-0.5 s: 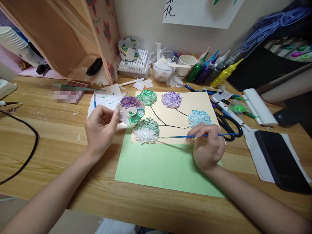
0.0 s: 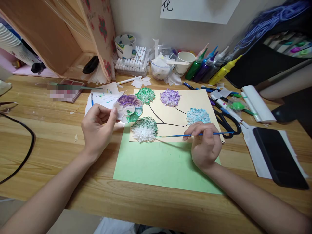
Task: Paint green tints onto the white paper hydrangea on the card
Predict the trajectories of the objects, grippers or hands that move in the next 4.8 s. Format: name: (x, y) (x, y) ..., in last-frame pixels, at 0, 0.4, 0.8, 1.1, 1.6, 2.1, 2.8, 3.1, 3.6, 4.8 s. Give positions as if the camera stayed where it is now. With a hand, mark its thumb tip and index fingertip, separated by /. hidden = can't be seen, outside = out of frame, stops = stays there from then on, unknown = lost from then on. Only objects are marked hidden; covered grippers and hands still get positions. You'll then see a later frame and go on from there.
right hand: (206, 128)/(194, 138) (205, 128)/(193, 138) (205, 128)/(193, 137) (207, 125)/(194, 132) (206, 122)/(193, 129) (206, 123)/(193, 129) (205, 127)/(191, 134) (204, 128)/(191, 135) (206, 136)/(190, 143) (201, 134)/(187, 140)

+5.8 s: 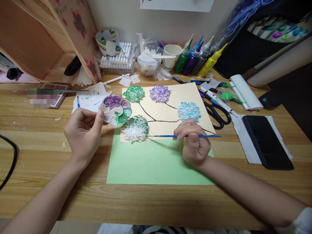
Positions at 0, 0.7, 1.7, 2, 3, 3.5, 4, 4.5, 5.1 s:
thin blue paintbrush: (184, 136) (159, 135) (178, 131) (177, 133) (175, 144) (178, 142) (158, 138) (171, 134) (177, 139)
left hand: (106, 113)/(99, 119) (109, 116)/(105, 122) (104, 113)/(100, 120) (100, 111)/(97, 119) (100, 112)/(96, 120) (99, 112)/(96, 119) (105, 115)/(101, 122) (104, 115)/(100, 122) (100, 113)/(96, 120)
right hand: (191, 133)/(177, 140) (165, 140)/(152, 136) (183, 131)/(170, 132) (182, 133)/(168, 135) (177, 147)/(164, 144) (180, 146)/(167, 143) (166, 145)/(152, 140) (176, 139)/(163, 135) (178, 138)/(170, 142)

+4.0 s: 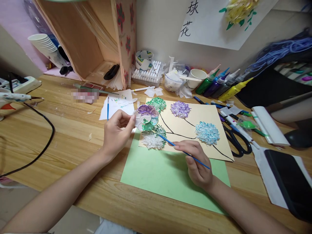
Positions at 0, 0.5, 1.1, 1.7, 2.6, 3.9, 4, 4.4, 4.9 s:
small flower-shaped paint palette: (147, 118) (147, 118) (143, 114) (143, 114) (143, 114) (143, 114) (143, 114) (143, 114) (140, 115)
thin blue paintbrush: (181, 150) (195, 148) (200, 154) (201, 152) (201, 152) (202, 149) (203, 150) (204, 150) (219, 94)
right hand: (188, 157)/(176, 149) (198, 154)/(187, 147) (200, 154)/(192, 156) (204, 152)/(198, 156) (204, 152)/(196, 155) (204, 148)/(197, 151) (204, 148)/(197, 152) (205, 150)/(198, 153) (228, 94)/(216, 95)

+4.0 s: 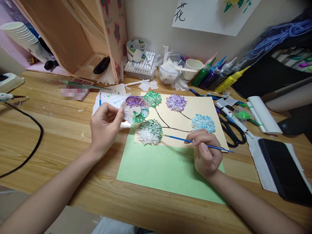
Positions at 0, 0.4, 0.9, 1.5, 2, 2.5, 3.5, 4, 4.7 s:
small flower-shaped paint palette: (136, 109) (136, 109) (133, 111) (133, 116) (126, 111) (123, 108) (127, 110) (128, 111) (126, 108)
thin blue paintbrush: (198, 144) (199, 143) (215, 83) (150, 107) (173, 97) (155, 115) (156, 102) (162, 95) (162, 103)
left hand: (125, 110)/(121, 116) (125, 110)/(121, 116) (124, 110)/(119, 116) (126, 111)/(119, 117) (119, 107)/(115, 113) (116, 104)/(111, 111) (119, 107)/(114, 113) (120, 107)/(114, 114) (118, 105)/(113, 111)
right hand: (199, 142)/(192, 145) (200, 143)/(194, 146) (224, 82)/(211, 85) (147, 109)/(144, 115) (166, 102)/(158, 111) (152, 118)/(146, 128) (153, 105)/(144, 110) (159, 98)/(150, 103) (160, 108)/(155, 115)

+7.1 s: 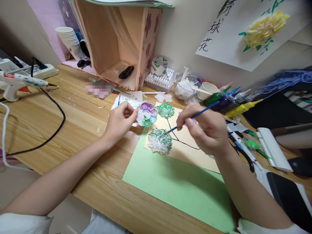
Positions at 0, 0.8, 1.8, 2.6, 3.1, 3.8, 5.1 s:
thin blue paintbrush: (193, 116) (176, 126) (181, 119) (190, 115) (172, 128) (172, 127) (163, 140)
right hand: (184, 121)/(178, 128) (173, 128)/(168, 135) (176, 121)/(169, 125) (184, 116)/(176, 122) (170, 129)/(165, 134) (170, 129)/(165, 133) (160, 139)/(156, 147)

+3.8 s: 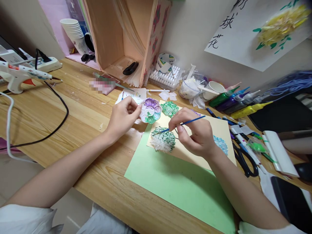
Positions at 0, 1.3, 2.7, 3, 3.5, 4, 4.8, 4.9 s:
thin blue paintbrush: (179, 125) (169, 138) (167, 136) (168, 136) (166, 134) (195, 119) (169, 133) (166, 134)
right hand: (176, 127)/(171, 131) (165, 137)/(161, 145) (164, 136)/(159, 143) (164, 135)/(160, 143) (165, 134)/(159, 141) (187, 120)/(177, 126) (168, 132)/(164, 140) (165, 133)/(162, 140)

